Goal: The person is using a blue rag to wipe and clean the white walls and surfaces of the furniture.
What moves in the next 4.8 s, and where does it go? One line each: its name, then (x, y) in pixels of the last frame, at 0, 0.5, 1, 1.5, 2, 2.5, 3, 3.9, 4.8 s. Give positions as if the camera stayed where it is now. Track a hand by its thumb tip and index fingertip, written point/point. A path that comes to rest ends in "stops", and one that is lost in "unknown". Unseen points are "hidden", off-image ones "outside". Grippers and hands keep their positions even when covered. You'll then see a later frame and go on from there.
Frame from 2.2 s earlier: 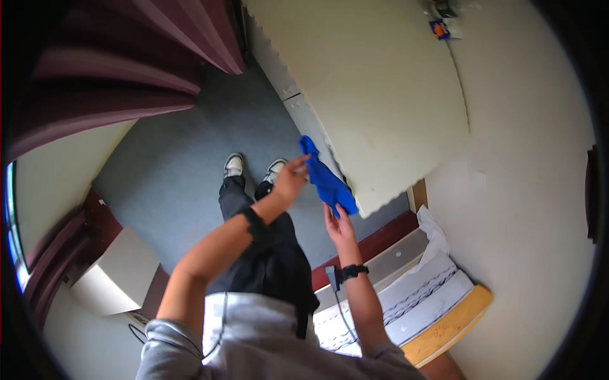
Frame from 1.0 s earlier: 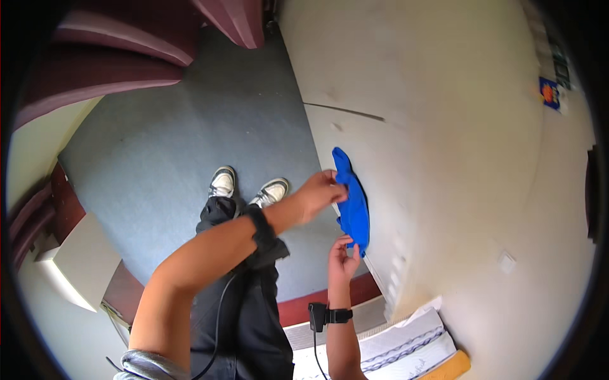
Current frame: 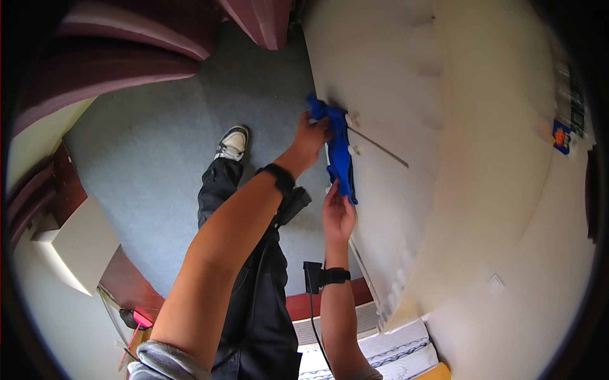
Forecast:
blue rag: (338, 145) (337, 101) (381, 131) (339, 68) (316, 91) (373, 22) (275, 45) (324, 203) outside
left hand: (324, 121)/(317, 116) (332, 75)/(333, 69) (372, 102)/(376, 82) (326, 39)/(328, 38) (312, 71)/(307, 73) outside (310, 19)/(305, 14) (359, 176)/(363, 181) outside
right hand: (346, 195)/(346, 185) (342, 169)/(343, 159) (384, 216)/(389, 202) (344, 102)/(344, 89) (330, 120)/(330, 111) (381, 110)/(367, 72) (410, 283)/(431, 255) (405, 253)/(434, 233) outside

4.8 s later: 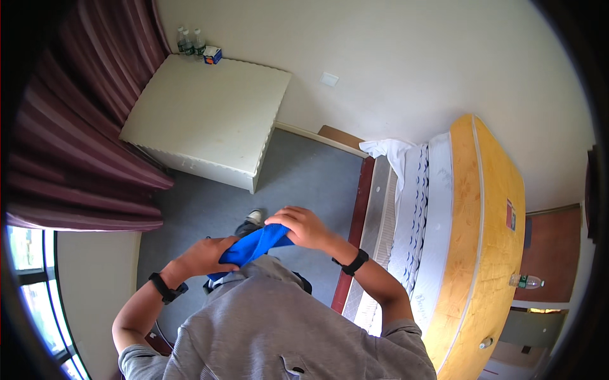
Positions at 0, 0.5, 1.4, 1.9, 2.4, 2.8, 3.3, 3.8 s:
blue rag: (254, 245) (276, 191) (301, 177) (301, 170) (270, 160) (272, 116) (256, 143) (267, 115)
left hand: (237, 265)/(239, 243) (243, 206)/(246, 197) (313, 189)/(302, 184) (295, 201)/(288, 197) (260, 176)/(255, 180) (274, 124)/(271, 128) (263, 147)/(260, 149) (268, 123)/(268, 125)
right hand: (282, 230)/(268, 222) (308, 175)/(299, 171) (304, 169)/(284, 177) (301, 148)/(298, 151) (276, 141)/(281, 152) (283, 92)/(281, 99) (272, 111)/(270, 119) (280, 89)/(276, 93)

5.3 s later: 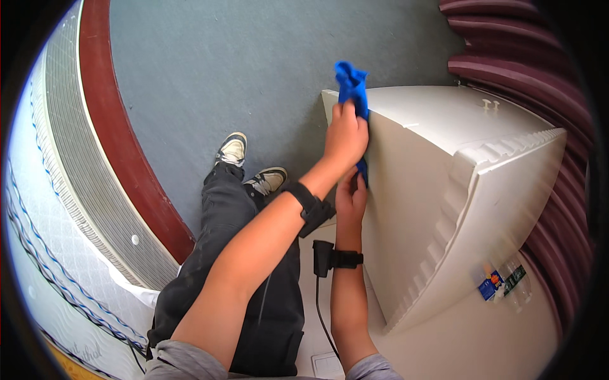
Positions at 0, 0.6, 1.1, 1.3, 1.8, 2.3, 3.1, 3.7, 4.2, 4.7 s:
blue rag: (355, 98) (358, 234) (342, 121) (350, 164) (327, 182) (326, 163) (314, 72) (344, 223) (367, 239) (343, 180)
left hand: (358, 120)/(353, 104) (361, 230)/(358, 228) (344, 106)/(341, 99) (351, 145)/(354, 141) (340, 164)/(353, 166) (198, 210)/(203, 170) (197, 263)/(204, 207) (199, 314)/(202, 273) (143, 353)/(139, 331) (60, 299)/(52, 258)
right hand: (359, 177)/(357, 167) (364, 278)/(364, 270) (347, 172)/(347, 163) (353, 205)/(354, 197) (349, 232)/(349, 224) (332, 198)/(332, 196) (332, 117)/(332, 109) (356, 223)/(355, 220) (378, 267)/(380, 261) (325, 220)/(325, 196)

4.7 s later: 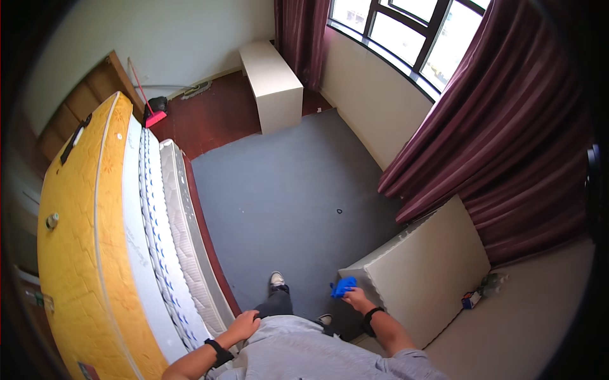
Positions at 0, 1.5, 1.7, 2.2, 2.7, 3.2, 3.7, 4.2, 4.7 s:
blue rag: (344, 287) (230, 108) (231, 95) (244, 73) (257, 79) (259, 101) (264, 94) stops
left hand: (259, 322)/(256, 312) (205, 130)/(206, 128) (203, 107)/(208, 104) (225, 64)/(229, 63) (246, 69)/(250, 70) (248, 106)/(255, 99) (257, 92)/(260, 87) (267, 89)/(270, 84) (282, 89)/(284, 86)
right hand: (343, 299)/(341, 293) (238, 94)/(246, 94) (241, 86)/(246, 87) (260, 77)/(265, 85) (269, 81)/(269, 89) (250, 103)/(259, 111) (257, 91)/(266, 96) (257, 95)/(261, 96) (255, 97)/(262, 95)

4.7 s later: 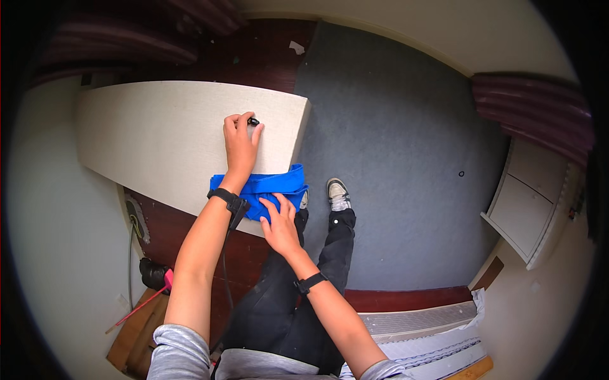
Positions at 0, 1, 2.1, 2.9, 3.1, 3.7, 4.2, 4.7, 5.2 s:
blue rag: (265, 190) (277, 209) hidden hidden hidden hidden outside outside outside
small black earbud: (253, 122) (265, 147) hidden hidden hidden hidden outside outside outside
left hand: (259, 126)/(250, 113) (267, 156)/(264, 139) unknown
right hand: (264, 219)/(263, 200) (293, 225)/(285, 212) unknown

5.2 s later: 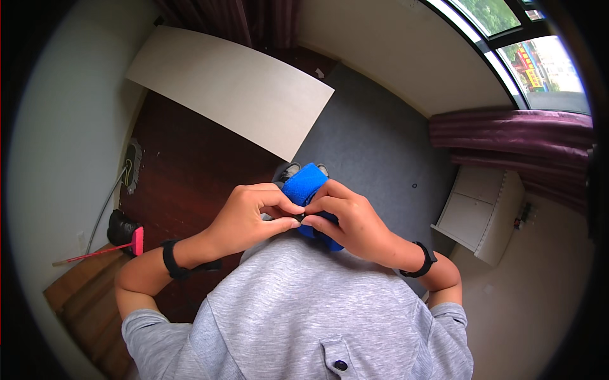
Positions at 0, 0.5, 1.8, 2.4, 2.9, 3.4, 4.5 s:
blue rag: (307, 193) (306, 207) (319, 180) (325, 174) (325, 176) (321, 181) (323, 183)
small black earbud: (300, 218) (303, 239) (311, 202) (316, 199) (315, 207) (316, 215) (170, 257)
left hand: (294, 224)/(298, 211) (296, 242)/(304, 232) (305, 210)/(308, 193) (309, 207)/(313, 192) (308, 214)/(312, 200) (309, 222)/(311, 209) (177, 276)/(153, 262)
right hand: (309, 222)/(309, 212) (312, 241)/(314, 230) (320, 211)/(324, 195) (321, 211)/(329, 198) (323, 216)/(327, 203) (322, 224)/(325, 211) (325, 219)/(331, 195)

